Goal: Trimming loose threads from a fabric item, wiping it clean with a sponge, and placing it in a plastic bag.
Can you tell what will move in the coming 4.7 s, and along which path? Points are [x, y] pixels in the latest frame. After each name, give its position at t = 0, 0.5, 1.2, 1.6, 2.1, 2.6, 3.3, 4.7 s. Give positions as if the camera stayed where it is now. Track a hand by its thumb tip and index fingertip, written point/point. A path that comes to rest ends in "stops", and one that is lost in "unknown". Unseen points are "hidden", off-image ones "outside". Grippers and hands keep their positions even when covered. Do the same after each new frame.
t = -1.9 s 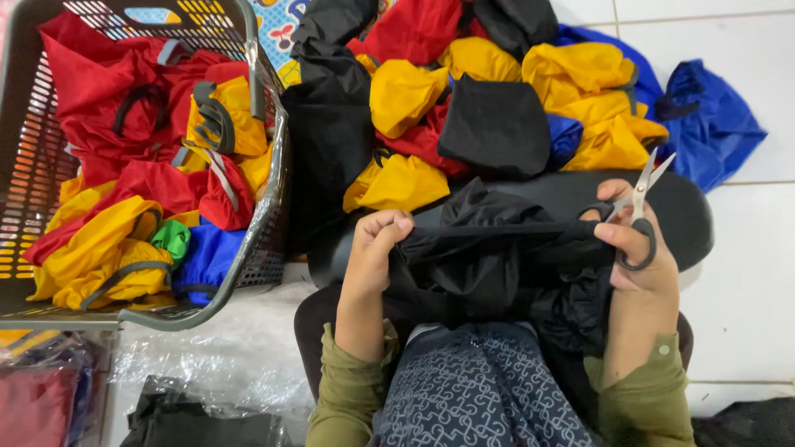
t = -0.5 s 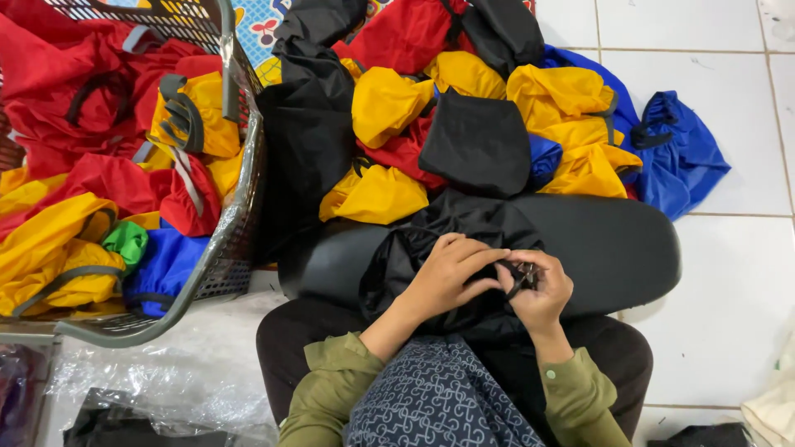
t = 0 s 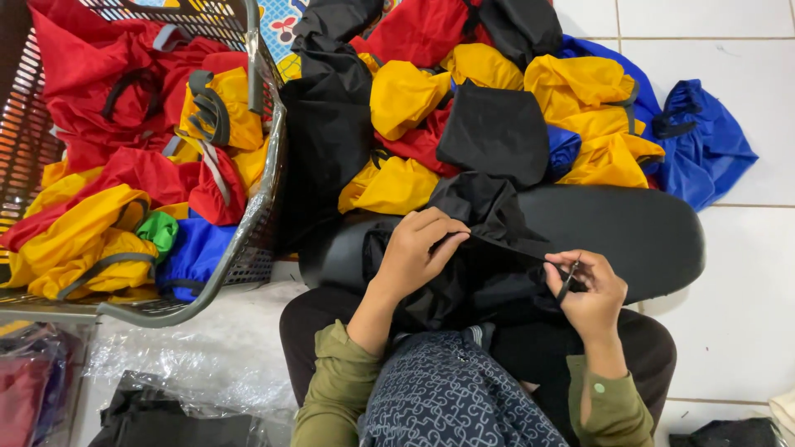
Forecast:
black-handled scissors: [570, 276] [674, 252] [654, 217] [625, 288] [492, 312] [498, 304] stops
black elastic-edged fabric seat cover: [478, 248] [515, 277] [505, 274] [478, 258] [474, 249] [466, 243] [468, 240] [466, 234]
left hand: [467, 233]/[469, 229] [437, 252]/[444, 257] [439, 270]/[454, 234] [450, 280]/[450, 224] [458, 283]/[443, 229] [464, 283]/[451, 238] [458, 271]/[443, 222] [459, 272]/[432, 227]
right hand: [544, 265]/[562, 255] [626, 270]/[639, 244] [618, 229]/[625, 213] [561, 285]/[610, 255] [471, 321]/[507, 304] [483, 306]/[512, 297] [475, 305]/[508, 291] [478, 305]/[511, 291]

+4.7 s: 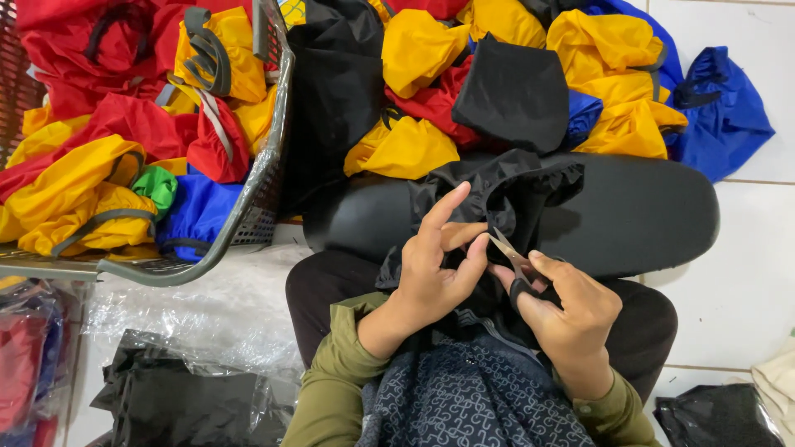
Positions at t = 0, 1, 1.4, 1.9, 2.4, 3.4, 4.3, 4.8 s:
black-handled scissors: [520, 267] [523, 286] [533, 313] [506, 305] [690, 265] hidden hidden hidden
black elastic-edged fabric seat cover: [497, 199] [522, 205] [536, 229] [507, 218] [377, 201] [423, 198] [542, 372] [469, 253]
left hand: [486, 238]/[461, 190] [496, 256]/[471, 203] [519, 284]/[492, 225] [510, 264]/[495, 229] [344, 262]/[340, 244] [471, 293]/[466, 285] [364, 313]/[370, 314] [319, 239]/[327, 230]
right hand: [498, 273]/[534, 259] [501, 291]/[542, 280] [498, 320]/[545, 310] [476, 307]/[493, 284] [669, 259]/[696, 277] [463, 360]/[476, 276] outside/[773, 377] [580, 183]/[590, 183]

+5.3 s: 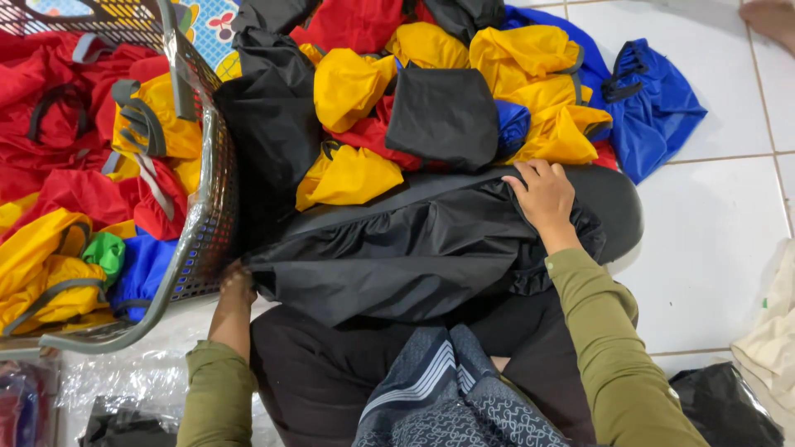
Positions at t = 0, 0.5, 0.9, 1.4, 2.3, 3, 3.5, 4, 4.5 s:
black elastic-edged fabric seat cover: [416, 255] [411, 234] [416, 237] [427, 267] [453, 249] [453, 227] [466, 217] [454, 228] [445, 234]
left hand: [250, 279]/[251, 272] [267, 279]/[260, 271] [276, 287]/[274, 279] [268, 271]/[260, 256] [380, 216]/[380, 199] [374, 180]/[373, 181] [376, 210]/[382, 203] [441, 302]/[442, 302] [458, 315]/[448, 293]
right hand: [505, 178]/[517, 163] [501, 157]/[525, 171] [534, 175]/[559, 171] [636, 237]/[618, 235] [663, 221]/[659, 222] [616, 174]/[615, 174] [662, 237]/[669, 230] [563, 269]/[569, 267] [626, 244]/[611, 245]

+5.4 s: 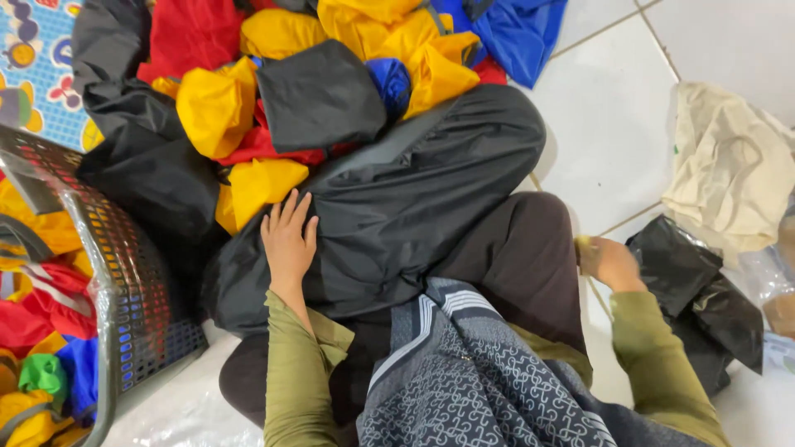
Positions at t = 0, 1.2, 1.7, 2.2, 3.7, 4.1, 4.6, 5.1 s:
small yellow sponge: [581, 245] [353, 223] [427, 135] [480, 114] [521, 116] [381, 244] [489, 132] [524, 112]
left hand: [316, 218]/[309, 197] [346, 227]/[330, 194] [301, 211]/[276, 199] [229, 248]/[218, 250] [214, 234]/[193, 230] [367, 221]/[353, 191] [351, 201]/[344, 188] [338, 192]/[333, 186]
right hand: [573, 257]/[584, 241] [352, 236]/[345, 228] [426, 139]/[435, 119] [479, 114]/[481, 102] [519, 124]/[518, 114] [379, 251]/[381, 248] [494, 131]/[499, 117] [523, 109]/[534, 95]

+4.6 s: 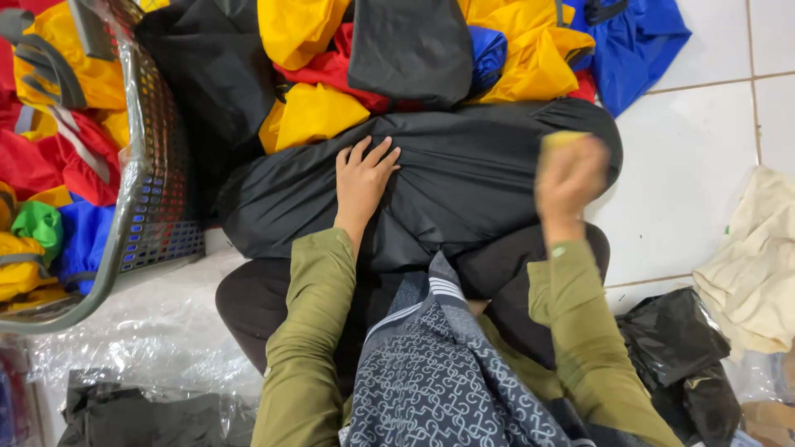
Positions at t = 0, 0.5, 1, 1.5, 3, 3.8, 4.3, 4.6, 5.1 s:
small yellow sponge: [562, 147] [608, 138] [524, 128] [589, 114] [556, 161] [429, 157] [496, 155] [501, 167] [551, 175]
left hand: [400, 165]/[398, 149] [391, 151]/[389, 143] [357, 221]/[324, 179] [320, 216]/[276, 191] [245, 234]/[214, 187] [218, 214]/[212, 180] [237, 221]/[209, 179] [212, 197]/[194, 197] [338, 222]/[327, 221]
right hand: [570, 147]/[582, 135] [610, 136]/[627, 126] [524, 136]/[533, 122] [596, 110]/[610, 107] [566, 153]/[582, 158] [434, 145]/[446, 148] [507, 146]/[512, 149] [515, 162]/[521, 167] [564, 169]/[573, 170]

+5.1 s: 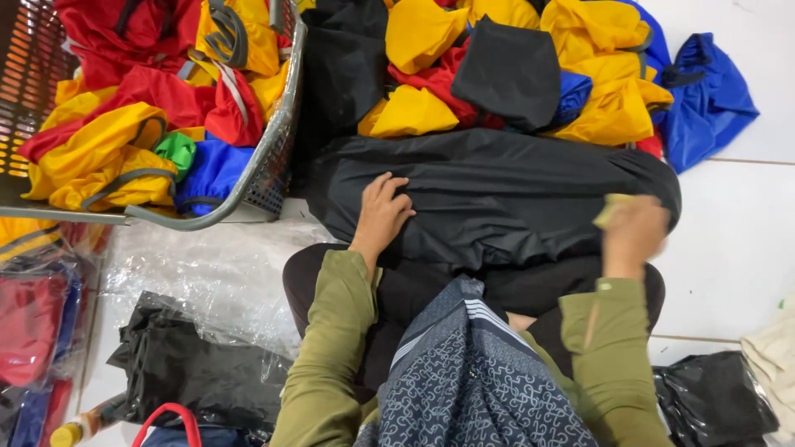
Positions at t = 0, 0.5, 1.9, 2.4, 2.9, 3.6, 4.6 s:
black elastic-edged fabric seat cover: [491, 199] [494, 186] [473, 195] [475, 199] stops
small yellow sponge: [614, 210] [476, 218] [509, 213] [481, 209] [610, 188] stops
left hand: [414, 210]/[405, 207] [402, 211]/[392, 208] [285, 178]/[286, 195] [313, 154]/[325, 165] [304, 168]/[296, 175] [302, 163]/[292, 172] [311, 179]/[297, 206]
right hand: [628, 206]/[637, 208] [484, 213]/[486, 210] [532, 199]/[536, 204] [494, 199]/[500, 199] [617, 180]/[630, 188] [621, 180]/[638, 181] [623, 178]/[636, 180]

